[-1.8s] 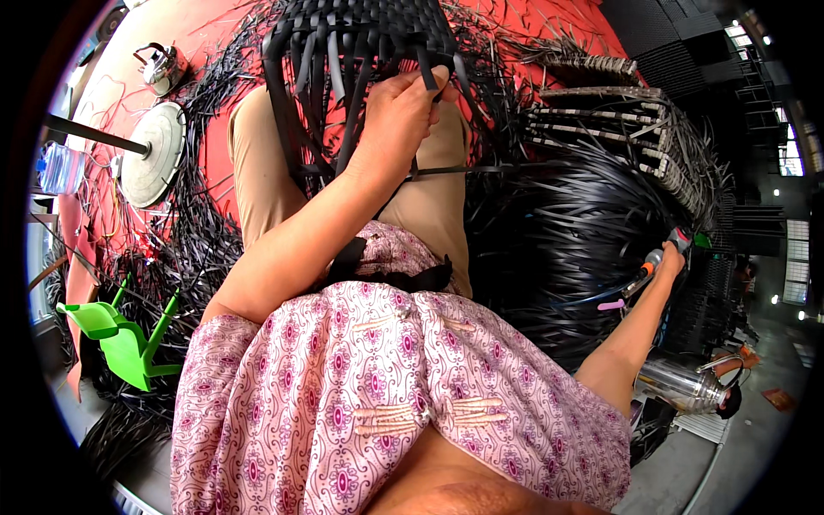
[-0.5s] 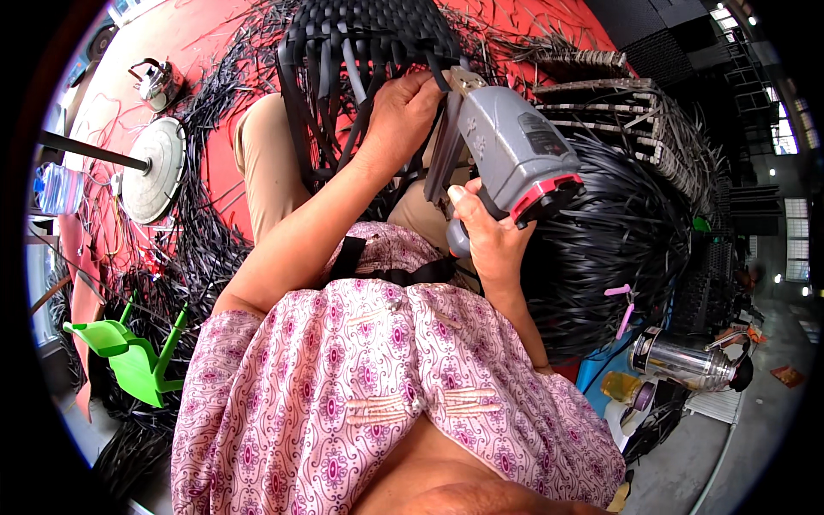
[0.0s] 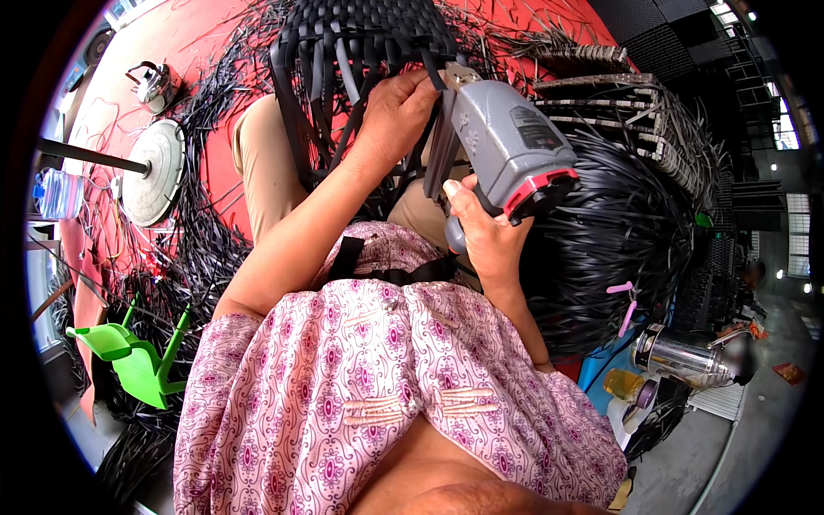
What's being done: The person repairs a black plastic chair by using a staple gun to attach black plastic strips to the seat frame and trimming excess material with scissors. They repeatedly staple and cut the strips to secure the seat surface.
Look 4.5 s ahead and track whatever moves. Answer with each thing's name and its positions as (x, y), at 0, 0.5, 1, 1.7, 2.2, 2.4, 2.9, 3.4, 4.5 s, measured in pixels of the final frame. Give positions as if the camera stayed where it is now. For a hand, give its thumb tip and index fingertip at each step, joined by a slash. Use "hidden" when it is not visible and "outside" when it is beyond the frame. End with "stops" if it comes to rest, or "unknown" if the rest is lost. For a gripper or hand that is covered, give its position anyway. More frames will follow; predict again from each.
gray and red staple gun: (507, 139) (493, 158) (494, 142) (511, 158) (525, 172) (527, 173) (525, 165) (488, 138) (470, 144)
left hand: (437, 80)/(440, 93) (430, 87)/(443, 88) (436, 80)/(442, 87) (397, 54)/(426, 87) (418, 38)/(438, 53) (416, 46)/(436, 61) (416, 66)/(431, 90) (418, 64)/(430, 87) (413, 76)/(429, 76)
right hand: (454, 187)/(468, 182) (452, 207)/(468, 188) (450, 191)/(472, 168) (464, 200)/(489, 177) (480, 209)/(509, 189) (482, 212)/(512, 188) (474, 217)/(501, 183) (447, 199)/(474, 160) (426, 191)/(444, 169)

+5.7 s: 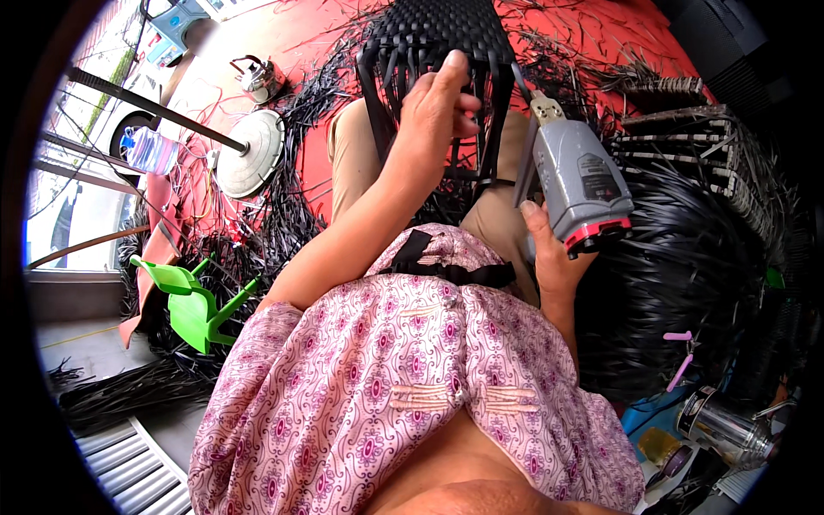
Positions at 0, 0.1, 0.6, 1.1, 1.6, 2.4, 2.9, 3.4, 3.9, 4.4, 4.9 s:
gray and red staple gun: (578, 175) (577, 172) (573, 181) (564, 179) (560, 180) (518, 137) (506, 134) (532, 138) (564, 155) (563, 155) (505, 135)
left hand: (453, 57)/(467, 87) (458, 46)/(472, 80) (457, 54)/(468, 76) (466, 69)/(464, 75) (458, 67)/(476, 85) (462, 81)/(476, 86) (463, 88)/(474, 81) (464, 85)/(472, 105) (416, 28)/(453, 68) (434, 65)/(456, 71) (439, 75)/(454, 89)
right hand: (529, 207)/(551, 198) (528, 205)/(552, 195) (527, 217)/(565, 185) (518, 222)/(554, 189) (525, 217)/(553, 187) (473, 186)/(499, 165) (465, 174)/(487, 161) (484, 174)/(510, 161) (511, 185)/(535, 178) (509, 193)/(540, 177) (458, 184)/(490, 150)

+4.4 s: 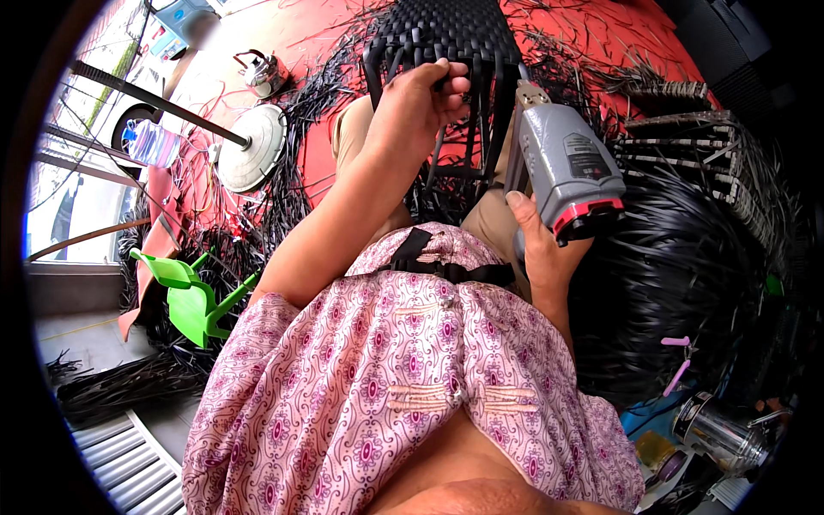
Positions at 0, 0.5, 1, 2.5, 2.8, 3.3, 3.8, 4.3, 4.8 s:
gray and red staple gun: (566, 160) (509, 139) (492, 129) (557, 165) (560, 171) (558, 170) (523, 143) (515, 138) (514, 137)
left hand: (438, 66)/(460, 72) (443, 75)/(458, 90) (440, 80)/(458, 84) (433, 20)/(432, 63) (427, 40)/(430, 59) (416, 63)/(419, 76) (422, 67)/(426, 81) stops
right hand: (512, 196)/(543, 181) (461, 187)/(494, 152) (446, 176)/(479, 149) (501, 204)/(528, 188) (510, 213)/(536, 193) (505, 213)/(538, 188) (473, 193)/(501, 181) (465, 189)/(490, 181) (457, 197)/(519, 137)

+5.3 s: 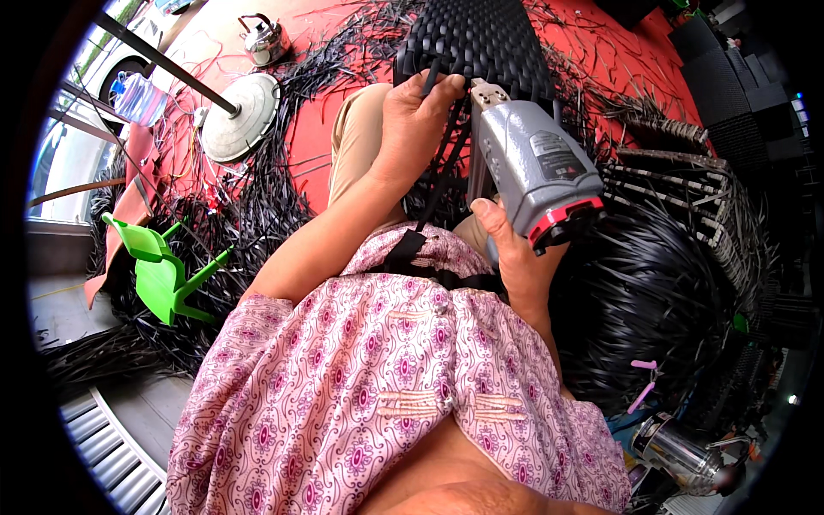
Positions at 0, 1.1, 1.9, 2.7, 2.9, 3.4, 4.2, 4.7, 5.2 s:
gray and red staple gun: (536, 158) (522, 154) (503, 145) (499, 143) (502, 143) (538, 160) (555, 175) (549, 174) (541, 175)
black woven chair: (475, 61) (471, 61) (479, 44) (480, 51) (480, 52) (480, 49) (490, 54) (484, 54) (474, 56)
left hand: (462, 83)/(464, 96) (458, 79)/(468, 92) (456, 75)/(469, 88) (454, 82)/(469, 87) (456, 82)/(471, 88) (459, 87)/(470, 91) (429, 25)/(447, 60) (444, 59)/(458, 66) (432, 77)/(442, 88)
right hand: (473, 213)/(543, 161) (470, 201)/(504, 174) (453, 190)/(480, 171) (446, 181)/(468, 171) (450, 181)/(468, 173) (476, 186)/(499, 183) (494, 202)/(511, 207) (492, 205)/(514, 204) (477, 208)/(505, 198)

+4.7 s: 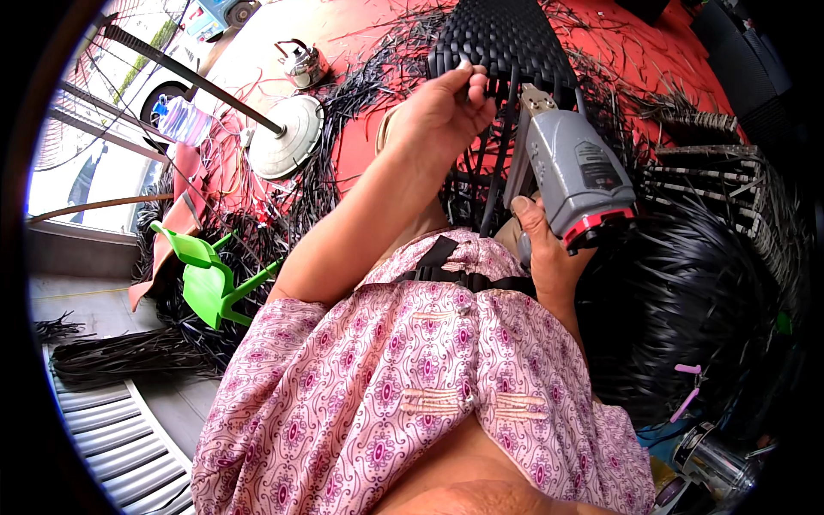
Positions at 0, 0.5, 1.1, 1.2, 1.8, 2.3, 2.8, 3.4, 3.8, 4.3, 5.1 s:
gray and red staple gun: (574, 166) (565, 166) (554, 162) (556, 163) (554, 168) (559, 171) (557, 173) (543, 153) (518, 138) (513, 136) (509, 138)
black woven chair: (501, 59) (491, 61) (487, 59) (487, 59) (493, 59) (495, 61) (494, 61) (487, 61) (483, 57) stops
left hand: (465, 67)/(479, 72) (456, 85)/(467, 95) (455, 72)/(474, 87) (456, 67)/(475, 83) (461, 76)/(470, 83) (454, 60)/(472, 69) (455, 73)/(467, 80) (467, 87)/(474, 104) (464, 91)/(475, 106) (464, 92)/(480, 96) (465, 94)/(480, 100)
right hand: (522, 200)/(543, 198) (508, 203)/(534, 192) (494, 206)/(531, 176) (497, 204)/(534, 175) (496, 207)/(526, 185) (499, 211)/(544, 167) (499, 214)/(542, 176) (490, 201)/(529, 164) (470, 186)/(502, 158) (468, 179)/(501, 149) (466, 174)/(492, 160)

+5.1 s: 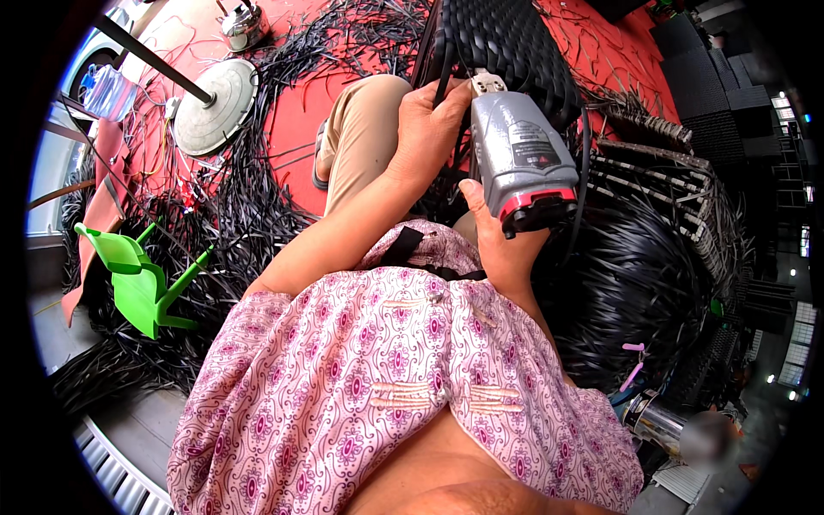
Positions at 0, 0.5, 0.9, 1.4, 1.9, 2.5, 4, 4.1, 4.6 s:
gray and red staple gun: (520, 149) (514, 145) (581, 183) (657, 233) (584, 171) (517, 136) (503, 132) (501, 132) (494, 130)
black woven chair: (498, 53) (501, 54) (511, 59) (518, 60) (504, 52) (500, 51) (497, 43) stops
left hand: (470, 87)/(482, 96) (471, 83)/(483, 90) (489, 122)/(472, 107) (470, 42)/(459, 74) (452, 71)/(461, 88) (447, 73)/(459, 93) (456, 76)/(466, 97) stops
right hand: (469, 182)/(496, 167) (467, 180)/(489, 167) (526, 210)/(549, 206) (588, 248)/(614, 230) (520, 217)/(538, 213) (466, 184)/(491, 171) (459, 180)/(487, 167) (465, 180)/(488, 164) (473, 179)/(490, 154)

